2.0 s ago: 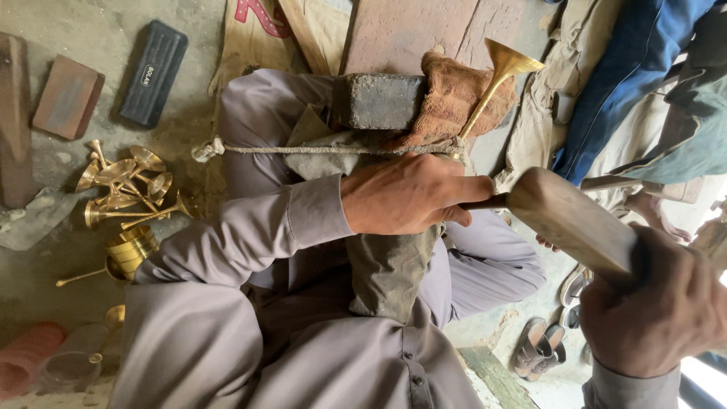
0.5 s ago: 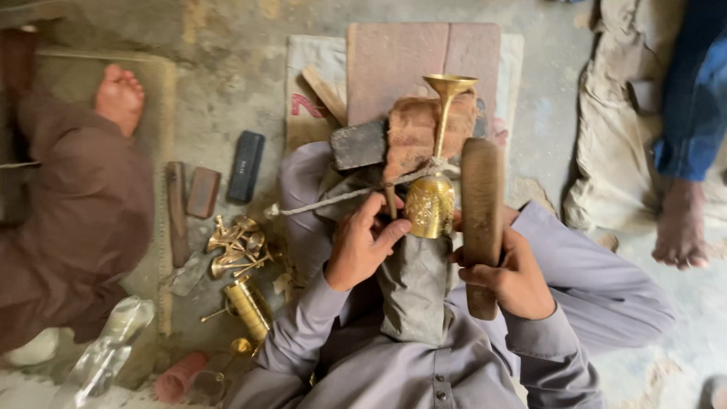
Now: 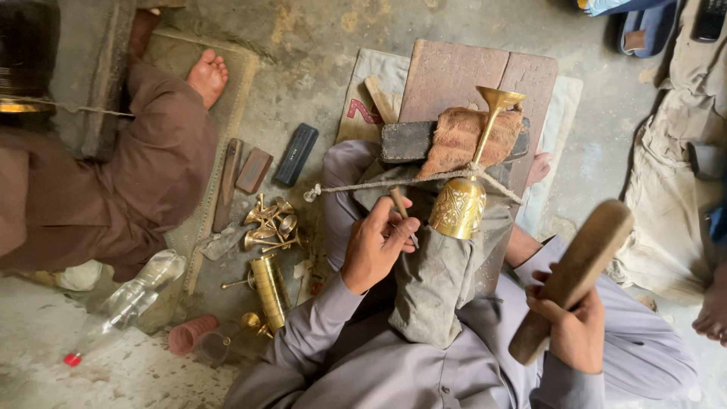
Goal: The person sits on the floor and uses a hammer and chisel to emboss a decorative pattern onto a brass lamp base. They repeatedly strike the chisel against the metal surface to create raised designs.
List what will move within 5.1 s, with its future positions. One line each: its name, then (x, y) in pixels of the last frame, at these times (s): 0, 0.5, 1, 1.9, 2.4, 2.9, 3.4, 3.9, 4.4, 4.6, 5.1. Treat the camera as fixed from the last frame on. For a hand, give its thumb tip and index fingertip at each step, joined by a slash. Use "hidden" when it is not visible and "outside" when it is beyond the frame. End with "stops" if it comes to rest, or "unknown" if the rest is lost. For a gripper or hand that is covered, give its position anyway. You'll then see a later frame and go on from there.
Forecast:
small metal chisel: (404, 216) (407, 218) (467, 197) (471, 191) (469, 189) (467, 190) (463, 194) (466, 185) (465, 190) (466, 191) (464, 200)
flat wooden mallet stick: (571, 281) (566, 318) (582, 272) (602, 217) (585, 201) (564, 208) (573, 208) (593, 197) (574, 193) (572, 190) (566, 209)
left hand: (417, 220)/(410, 204) (428, 235)/(410, 206) (479, 215)/(470, 186) (476, 209)/(470, 180) (474, 207)/(466, 182) (473, 208)/(463, 182) (471, 207)/(464, 181) (469, 206)/(462, 182) (469, 209)/(458, 188) (468, 212)/(459, 188) (471, 215)/(461, 190)
right hand: (536, 303)/(554, 268) (546, 323)/(555, 309) (558, 300)/(580, 281) (634, 231)/(637, 203) (618, 225)/(623, 195) (614, 232)/(612, 205) (616, 243)/(612, 195) (621, 234)/(627, 196) (627, 245)/(629, 185) (621, 247)/(624, 190) (627, 243)/(621, 195)

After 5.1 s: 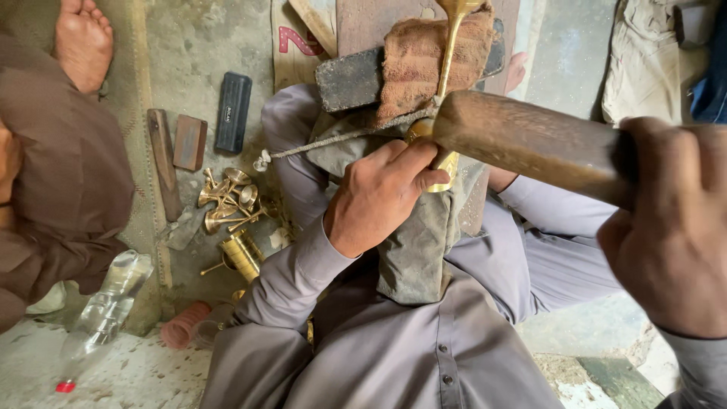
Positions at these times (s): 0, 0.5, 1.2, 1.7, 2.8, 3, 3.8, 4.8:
engraved brass goblet-shaped lamp base: (438, 100) (438, 100) (438, 100) (438, 100) (439, 129) stops
small metal chisel: (440, 158) (433, 166) (404, 155) (362, 165) (376, 162) (366, 165) (341, 169) (485, 74)
flat wooden mallet stick: (568, 153) (576, 159) (559, 189) (576, 220) hidden hidden hidden (671, 91)
left hand: (450, 175)/(435, 146) (446, 182)/(435, 144) (422, 166)/(408, 151) (379, 174)/(366, 165) (394, 164)/(397, 145) (386, 164)/(394, 153) (362, 180)/(354, 170) (479, 113)/(468, 80)
right hand: (646, 188)/(643, 130) (654, 197)/(652, 121) (638, 211)/(635, 149) (600, 210)/(594, 191) (425, 196)/(459, 152) (447, 198)/(449, 122) (477, 267)/(513, 243) (627, 154)/(678, 103)

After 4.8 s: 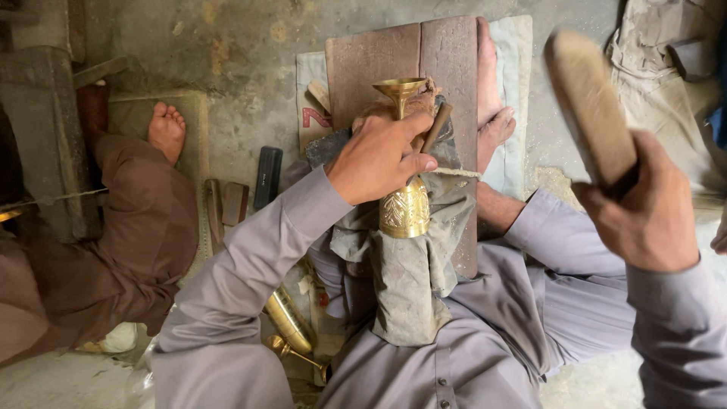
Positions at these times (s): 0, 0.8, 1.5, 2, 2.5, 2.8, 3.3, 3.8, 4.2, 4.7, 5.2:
small metal chisel: (434, 132) (432, 130) (429, 138) (430, 140) (433, 143) (436, 141) (436, 146) (430, 148) (391, 80) (453, 78) (437, 127)
flat wooden mallet stick: (602, 131) (578, 77) (581, 82) (590, 78) (576, 129) (634, 77) (595, 121) (589, 137) (682, 213) (659, 260) (592, 175)
left hand: (434, 162)/(422, 137) (432, 167)/(422, 135) (428, 173)/(411, 143) (429, 176)/(413, 148) (432, 178)/(426, 148) (432, 182)/(427, 146) (431, 185)/(429, 151) (426, 184)/(428, 147) (403, 123)/(399, 103) (429, 90)/(425, 73) (444, 160)/(432, 125)
right hand: (576, 186)/(612, 140) (598, 123)/(595, 71) (586, 146)/(588, 84) (588, 148)/(596, 101) (617, 159)/(613, 107) (613, 162)/(607, 114) (605, 171)/(602, 128) (605, 181)/(609, 143) (643, 252)/(660, 227) (633, 297)/(659, 280) (580, 211)/(605, 178)

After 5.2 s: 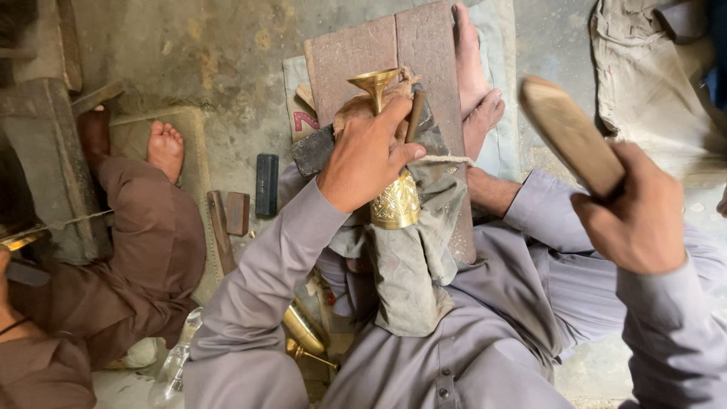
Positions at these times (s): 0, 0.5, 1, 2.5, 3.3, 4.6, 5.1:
small metal chisel: (413, 118) (414, 121) (414, 120) (417, 129) (419, 129) (409, 132) (408, 134)
flat wooden mallet stick: (585, 153) (549, 101) (528, 85) (519, 107) (520, 108) (540, 98) (534, 105)
left hand: (423, 151)/(408, 117) (421, 153)/(403, 124) (421, 155)/(404, 130) (421, 157)/(401, 140) (423, 156)/(412, 131) (409, 163)/(405, 135) (408, 165)/(404, 138)
right hand: (576, 192)/(600, 155) (555, 123)/(539, 89) (556, 118)/(549, 79) (561, 125)/(548, 89) (564, 124)/(551, 85) (559, 129)/(557, 97) (578, 111)/(563, 97)

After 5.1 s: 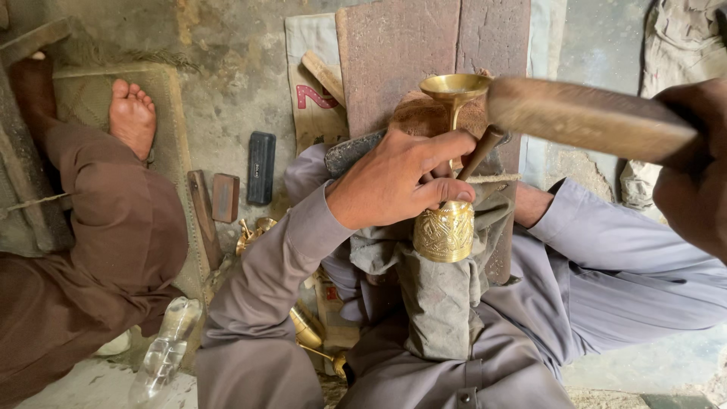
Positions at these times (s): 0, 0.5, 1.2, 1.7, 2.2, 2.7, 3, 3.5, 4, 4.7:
engraved brass goblet-shaped lamp base: (448, 204) (448, 204) (448, 204) (448, 204) (448, 204) (438, 210) (451, 210) (449, 219) stops
small metal chisel: (477, 155) (477, 161) (479, 163) (421, 184) (375, 209) (378, 192) (373, 209) (413, 192) (479, 175) (480, 169)
flat wooden mallet stick: (619, 124) (663, 106) (701, 86) (611, 232) hidden hidden hidden hidden (702, 190) (604, 160)
left hand: (477, 196)/(468, 156) (476, 202)/(468, 160) (474, 205)/(467, 163) (441, 205)/(427, 176) (390, 226)/(384, 211) (397, 210)/(390, 196) (394, 224)/(385, 208) (442, 217)/(425, 183) (490, 197)/(475, 166) (488, 191)/(481, 157)
right hand: (675, 140)/(662, 122) (659, 162)/(649, 126) (672, 173)/(666, 146) (654, 263)/(658, 228) (512, 280)/(539, 255) (424, 235)/(473, 171) (460, 244)/(497, 184) (497, 284)/(519, 266) (622, 246)/(670, 212) (656, 194)/(660, 162)

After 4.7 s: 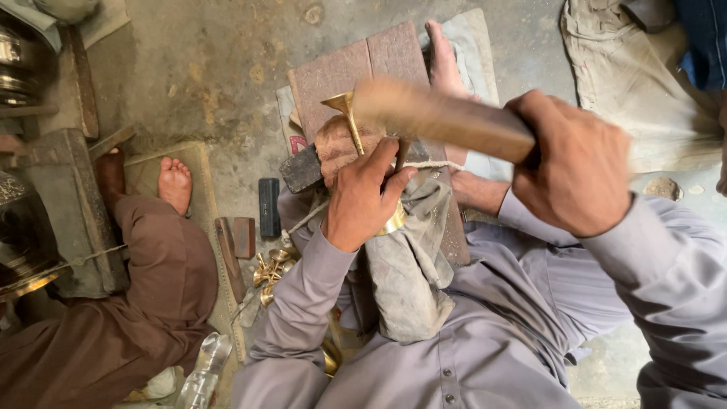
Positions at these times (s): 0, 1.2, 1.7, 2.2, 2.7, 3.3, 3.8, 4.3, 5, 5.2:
engraved brass goblet-shaped lamp base: (362, 155) (362, 155) (362, 155) (362, 155) (362, 155) (362, 155) (362, 155) (362, 155) (362, 155) (365, 180)
small metal chisel: (401, 156) (393, 136) (399, 139) (395, 140) (396, 140) (398, 147) (399, 152) (396, 155) (342, 109) (334, 97)
flat wooden mallet stick: (477, 127) (532, 83) (519, 93) (517, 67) (524, 94) (539, 60) (524, 122) (512, 115) (618, 187) (658, 232)
left hand: (412, 172)/(399, 146) (400, 161)/(392, 131) (404, 167)/(396, 141) (400, 169)/(392, 137) (400, 170)/(391, 145) (400, 176)/(394, 150) (400, 179)/(395, 152) (396, 177)/(393, 154) (355, 127)/(350, 115) (347, 111)/(345, 98)
right hand: (524, 145)/(515, 120) (536, 147)/(554, 107) (551, 118)/(534, 72) (520, 131)/(521, 82) (558, 129)/(542, 89) (536, 140)/(539, 88) (573, 133)/(553, 107) (558, 121)/(540, 93) (585, 235)/(604, 193) (618, 282)/(639, 255)

